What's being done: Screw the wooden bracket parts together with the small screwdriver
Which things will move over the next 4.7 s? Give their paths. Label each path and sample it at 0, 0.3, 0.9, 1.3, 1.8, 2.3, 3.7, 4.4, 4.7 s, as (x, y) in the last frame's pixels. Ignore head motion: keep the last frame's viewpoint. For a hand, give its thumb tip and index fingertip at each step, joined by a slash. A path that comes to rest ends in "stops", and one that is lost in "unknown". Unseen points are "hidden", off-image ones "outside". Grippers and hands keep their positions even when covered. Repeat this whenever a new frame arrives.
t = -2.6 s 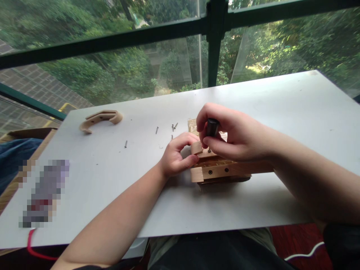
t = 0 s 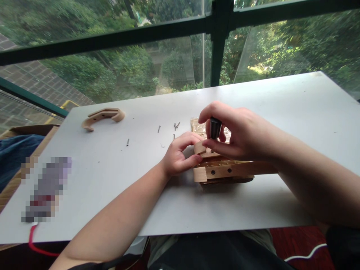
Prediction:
small black-handled screwdriver: (215, 130) (214, 131) (202, 138) (204, 137) (206, 131) (211, 129) (205, 137) (209, 129) (209, 129)
right hand: (209, 143)/(201, 127) (206, 145)/(203, 131) (209, 151)/(209, 148) (210, 150)/(208, 149) (209, 146)/(208, 141) (214, 141)/(195, 125) (208, 151)/(204, 149) (213, 143)/(192, 117) (213, 142)/(198, 126)

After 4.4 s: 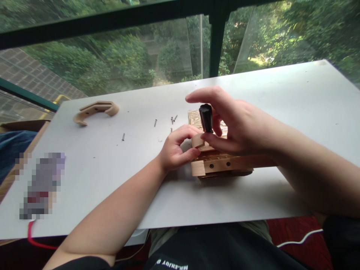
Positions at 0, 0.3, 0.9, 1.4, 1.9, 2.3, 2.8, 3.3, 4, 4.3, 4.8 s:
right hand: (211, 136)/(188, 107) (211, 135)/(194, 117) (211, 135)/(196, 122) (213, 129)/(191, 118) (212, 124)/(192, 113) (211, 123)/(193, 111) (212, 131)/(189, 125) (209, 129)/(194, 120) (207, 132)/(193, 119) (206, 132)/(193, 118) (207, 132)/(193, 116)

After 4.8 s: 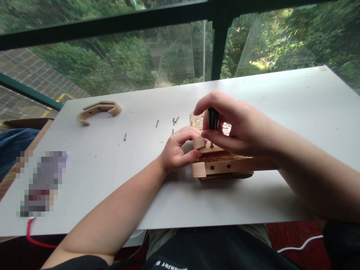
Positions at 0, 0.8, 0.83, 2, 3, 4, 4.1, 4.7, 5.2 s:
small black-handled screwdriver: (213, 121) (214, 120) (213, 120) (215, 126) (223, 127) (222, 135) (223, 134) (224, 135) (222, 133)
right hand: (209, 134)/(196, 118) (210, 134)/(198, 118) (210, 134)/(198, 118) (209, 135)/(211, 131) (228, 139)/(213, 134) (220, 145)/(214, 145) (224, 146)/(216, 148) (222, 144)/(217, 144) (211, 139)/(209, 142)

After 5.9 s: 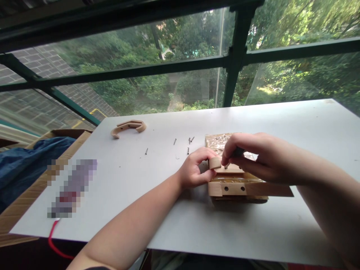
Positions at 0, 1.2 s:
right hand: (235, 163)/(229, 163) (231, 165)/(236, 159)

